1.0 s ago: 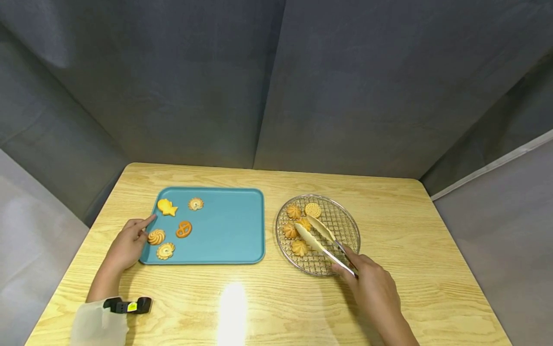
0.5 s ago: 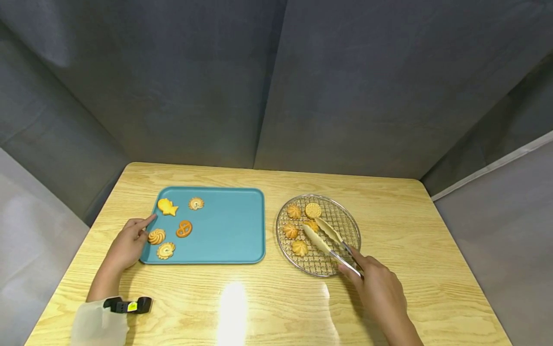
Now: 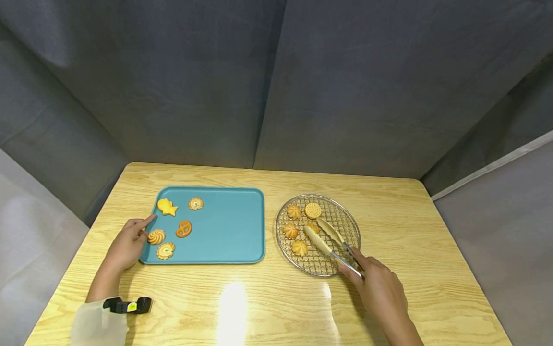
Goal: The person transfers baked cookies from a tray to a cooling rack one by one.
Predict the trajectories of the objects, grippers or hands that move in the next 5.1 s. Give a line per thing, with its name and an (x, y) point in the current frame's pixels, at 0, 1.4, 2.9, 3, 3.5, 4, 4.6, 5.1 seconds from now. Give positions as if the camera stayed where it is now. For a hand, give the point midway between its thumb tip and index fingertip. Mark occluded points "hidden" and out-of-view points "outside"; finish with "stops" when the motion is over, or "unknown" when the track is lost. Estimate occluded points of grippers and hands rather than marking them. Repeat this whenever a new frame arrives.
metal tongs with cream tips: (336, 248) (320, 245) (274, 241) (270, 241) (251, 242) (235, 244) (216, 241) (208, 236)
right hand: (352, 255) (336, 250) (289, 245) (286, 245) (269, 245) (253, 245) (233, 241) (226, 236)

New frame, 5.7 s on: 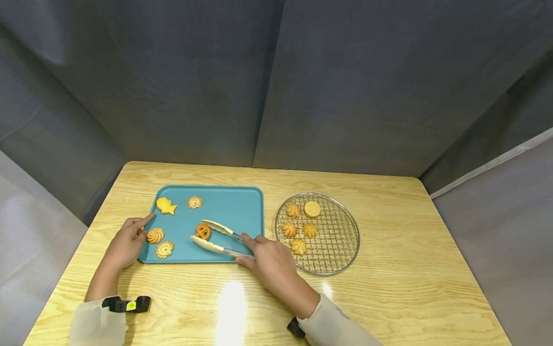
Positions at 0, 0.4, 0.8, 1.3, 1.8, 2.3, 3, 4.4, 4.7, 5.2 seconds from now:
metal tongs with cream tips: (228, 243) (245, 243) (261, 244) (284, 246) (311, 254) (341, 262) (344, 265) (284, 247) (271, 241) (248, 234)
brown pretzel-shaped cookie: (203, 232) (220, 229) (235, 229) (257, 229) (286, 234) (316, 242) (317, 247) stops
right hand: (248, 243) (265, 245) (279, 249) (301, 254) (328, 263) (357, 270) (361, 272) (302, 251) (287, 245) (265, 235)

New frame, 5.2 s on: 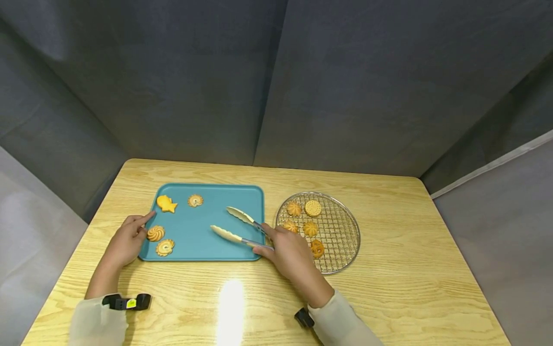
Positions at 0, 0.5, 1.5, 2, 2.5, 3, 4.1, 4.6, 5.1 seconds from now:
metal tongs with cream tips: (249, 233) (234, 226) (218, 207) (219, 208) (224, 215) (234, 225) (277, 233) (301, 235) (324, 236)
pale scalloped cookie with dark dot: (196, 200) (196, 200) (196, 200) (197, 202) (202, 207) (210, 214) (251, 216) (276, 216) (301, 214)
right hand: (266, 234) (251, 226) (233, 210) (235, 212) (242, 218) (252, 227) (292, 237) (315, 240) (338, 241)

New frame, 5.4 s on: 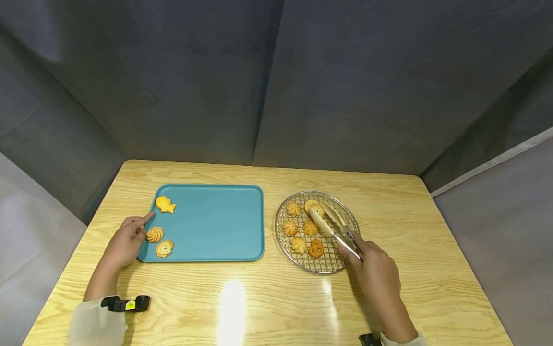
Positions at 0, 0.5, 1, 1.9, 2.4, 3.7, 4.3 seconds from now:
metal tongs with cream tips: (339, 232) (350, 228) (350, 228) (332, 231) (315, 235) (250, 244) (230, 246)
pale scalloped cookie with dark dot: (318, 210) (331, 208) stops
right hand: (352, 239) (364, 235) (365, 236) (345, 237) (330, 238) (270, 246) (251, 246)

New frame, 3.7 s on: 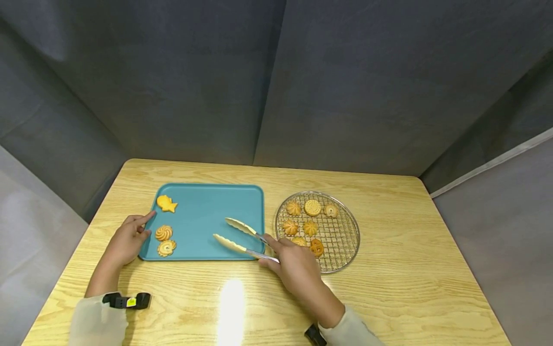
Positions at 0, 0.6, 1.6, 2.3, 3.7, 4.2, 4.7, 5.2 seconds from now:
metal tongs with cream tips: (251, 243) (231, 244) (193, 240) (185, 237) (215, 231) (227, 233) (245, 234) (263, 238)
ridged swirl butter cookie: (163, 233) (163, 233) (163, 233) (162, 231) (191, 223) (203, 224) (220, 223) (235, 225)
right hand: (270, 245) (251, 245) (214, 241) (207, 240) (235, 233) (248, 235) (264, 238) (279, 243)

